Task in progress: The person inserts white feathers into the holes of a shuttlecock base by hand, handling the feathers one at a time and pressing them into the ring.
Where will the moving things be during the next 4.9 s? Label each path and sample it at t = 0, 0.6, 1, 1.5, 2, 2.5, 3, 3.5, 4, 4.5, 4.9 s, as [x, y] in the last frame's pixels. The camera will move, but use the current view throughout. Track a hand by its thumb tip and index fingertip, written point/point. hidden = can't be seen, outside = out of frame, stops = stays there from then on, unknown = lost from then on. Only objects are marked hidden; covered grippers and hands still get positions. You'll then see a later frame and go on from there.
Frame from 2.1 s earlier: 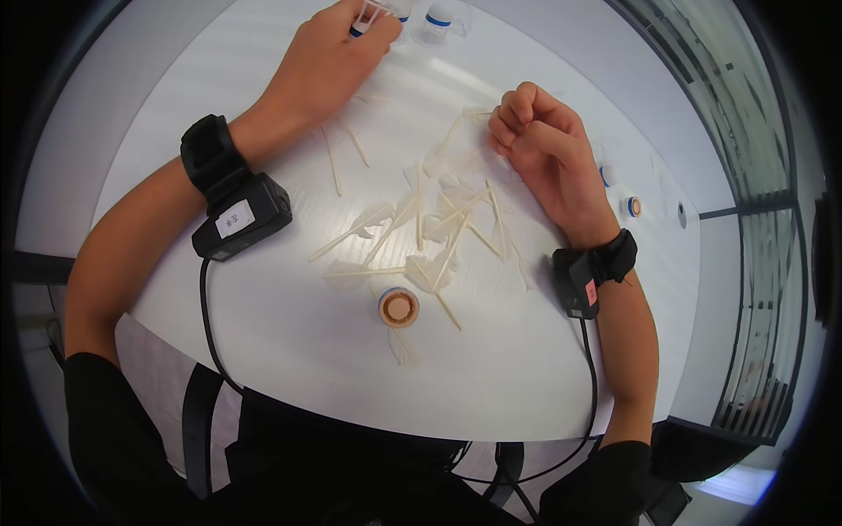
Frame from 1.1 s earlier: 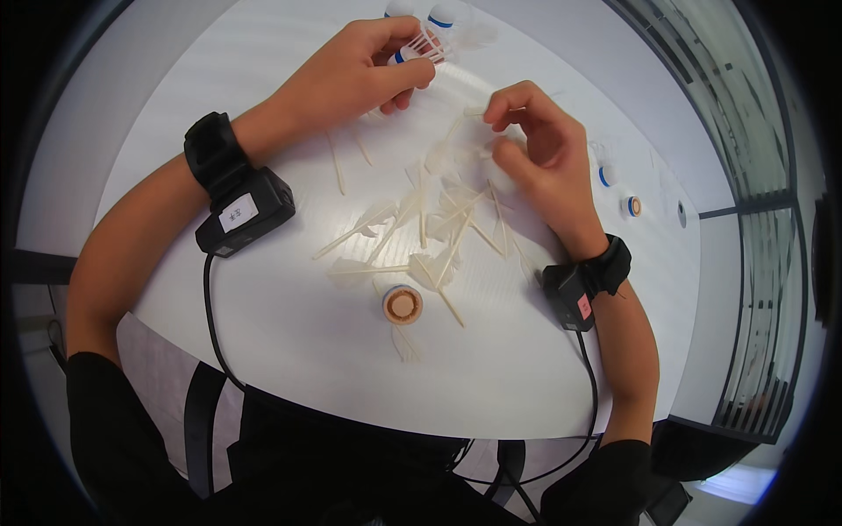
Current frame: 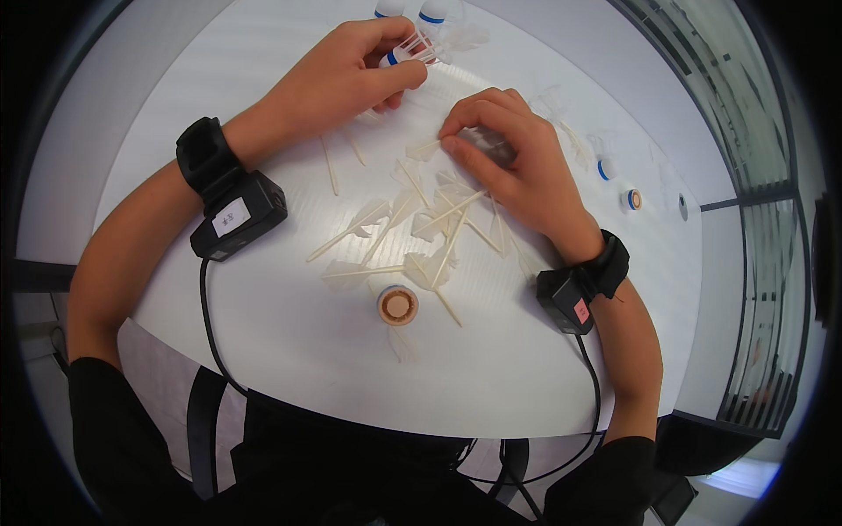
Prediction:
white feather: [426, 149] [421, 156] [421, 151] [439, 129] [452, 108] [453, 106] [452, 107] [455, 108] [454, 107] [453, 106] [461, 100]
right hand: [458, 148]/[458, 136] [453, 161]/[454, 149] [456, 150]/[458, 142] [479, 129]/[470, 126] [482, 136]/[461, 129] [481, 135]/[460, 127] [480, 137]/[460, 129] [481, 136]/[463, 131] [480, 136]/[462, 131] [481, 136]/[461, 128] [483, 128]/[463, 121]

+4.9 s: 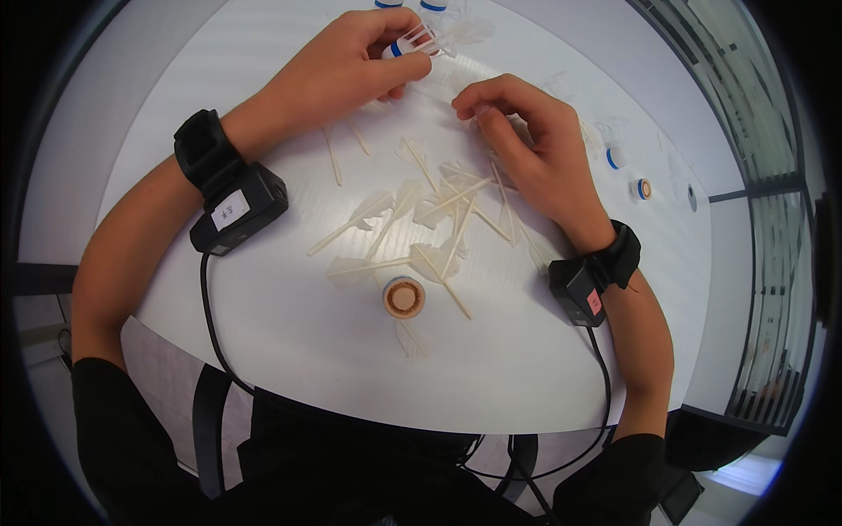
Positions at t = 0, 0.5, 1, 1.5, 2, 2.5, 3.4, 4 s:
shuttlecock base with white plastic ring and blue band: [409, 43] [407, 40] [409, 44] [411, 42] [425, 59] [417, 69] [424, 38] outside
white feather: [463, 85] [506, 65] [522, 71] [507, 72] [504, 70] [495, 72] [538, 61] [549, 65]
left hand: [425, 68]/[430, 61] [421, 65]/[426, 58] [423, 71]/[426, 63] [423, 69]/[429, 58] [430, 96]/[435, 62] [440, 110]/[431, 79] [453, 69]/[432, 71] [482, 29]/[451, 31]
right hand: [487, 114]/[466, 107] [507, 81]/[506, 57] [519, 74]/[514, 57] [521, 73]/[506, 61] [513, 74]/[508, 69] [512, 72]/[503, 64] [542, 65]/[530, 60] [566, 68]/[557, 74]

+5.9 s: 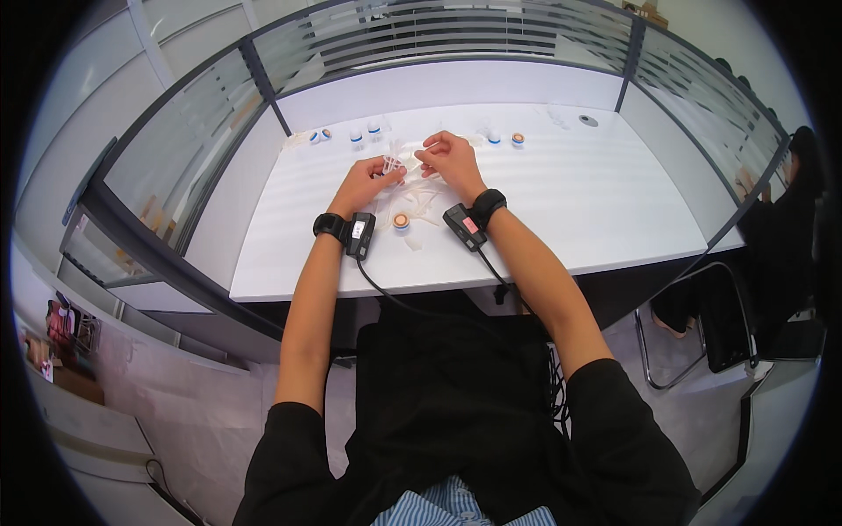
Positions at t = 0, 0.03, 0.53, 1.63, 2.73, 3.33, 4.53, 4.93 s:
right hand: [418, 154]/[424, 152] [418, 154]/[423, 152] [409, 171]/[411, 168] [411, 170]/[414, 166] [407, 164]/[411, 161] [407, 159]/[403, 160] [417, 144]/[413, 143] [417, 142]/[415, 143]

